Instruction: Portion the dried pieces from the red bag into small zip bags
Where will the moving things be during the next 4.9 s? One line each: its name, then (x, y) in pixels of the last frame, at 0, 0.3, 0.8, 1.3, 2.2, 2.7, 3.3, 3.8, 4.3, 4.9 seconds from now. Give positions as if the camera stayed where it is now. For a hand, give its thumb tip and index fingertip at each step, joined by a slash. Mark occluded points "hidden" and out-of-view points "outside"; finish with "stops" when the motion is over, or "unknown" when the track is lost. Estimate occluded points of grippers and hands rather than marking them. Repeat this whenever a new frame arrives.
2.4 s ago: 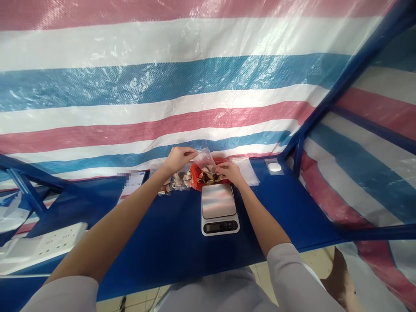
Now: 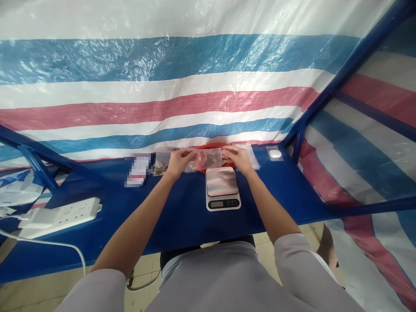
clear zip bag: (208, 159) (204, 162) (205, 166) (216, 159) (252, 154) (249, 152) (247, 153) (245, 154) (248, 155) (249, 159)
left hand: (198, 152)/(197, 153) (194, 157)/(192, 158) (201, 164)/(198, 161) (217, 156)/(214, 157) (243, 160)/(245, 159) (256, 173)/(255, 168) (255, 177)/(252, 167) (254, 178)/(247, 167) (257, 175)/(252, 168) (228, 179)/(228, 175)
right hand: (222, 151)/(222, 149) (218, 158)/(217, 154) (219, 159)/(217, 157) (229, 153)/(229, 151) (256, 142)/(257, 141) (249, 142)/(248, 142) (246, 154)/(241, 150) (243, 156)/(239, 151) (249, 156)/(244, 151) (244, 174)/(238, 170)

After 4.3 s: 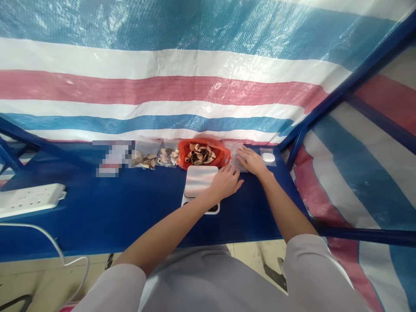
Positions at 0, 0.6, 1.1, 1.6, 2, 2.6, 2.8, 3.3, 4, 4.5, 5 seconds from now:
left hand: (243, 181)/(238, 172) (207, 183)/(209, 177) (169, 184)/(172, 173) (173, 184)/(173, 171) (172, 184)/(172, 172) (153, 165)/(157, 155) (152, 166)/(157, 157) (157, 163)/(158, 154) (153, 163)/(159, 156) (150, 161)/(152, 158) (148, 162)/(149, 159)
right hand: (238, 157)/(234, 151) (229, 177)/(224, 172) (223, 181)/(222, 174) stops

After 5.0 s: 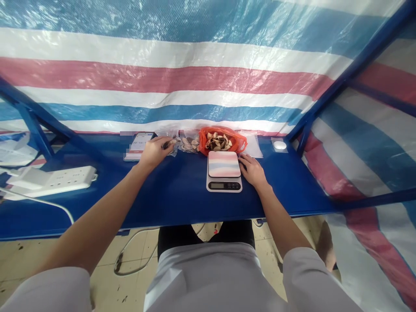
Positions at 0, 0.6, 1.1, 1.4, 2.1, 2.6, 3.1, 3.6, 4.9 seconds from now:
clear zip bag with pale dried pieces: (168, 143) (182, 140) (212, 151) (209, 153) (203, 159) stops
left hand: (174, 143)/(173, 141) (189, 141)/(186, 137) (206, 154)/(206, 150) (201, 153)/(201, 154) (192, 156)/(188, 150) (207, 149)/(205, 154) (206, 150)/(205, 153) (210, 151)/(205, 154) (210, 157)/(208, 158)
right hand: (241, 164)/(237, 159) (242, 158)/(237, 152) (222, 147)/(220, 140) (223, 147)/(222, 145) (211, 151)/(213, 148) (204, 155)/(204, 151) (206, 156)/(204, 151) (205, 157)/(204, 155) (209, 158)/(206, 160)

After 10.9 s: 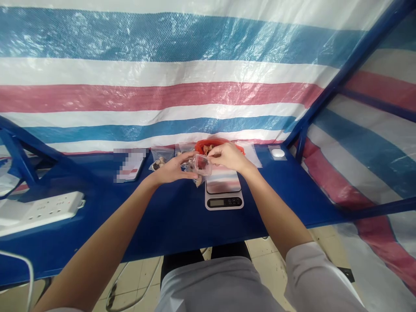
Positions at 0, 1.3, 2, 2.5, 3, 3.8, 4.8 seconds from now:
clear zip bag with pale dried pieces: (198, 167) (206, 139) (212, 136) (211, 138) (211, 139) (211, 139) (211, 136)
right hand: (210, 159)/(208, 164) (220, 137)/(219, 141) (226, 138)/(225, 138) (222, 144)/(221, 148) (222, 143)/(221, 147) stops

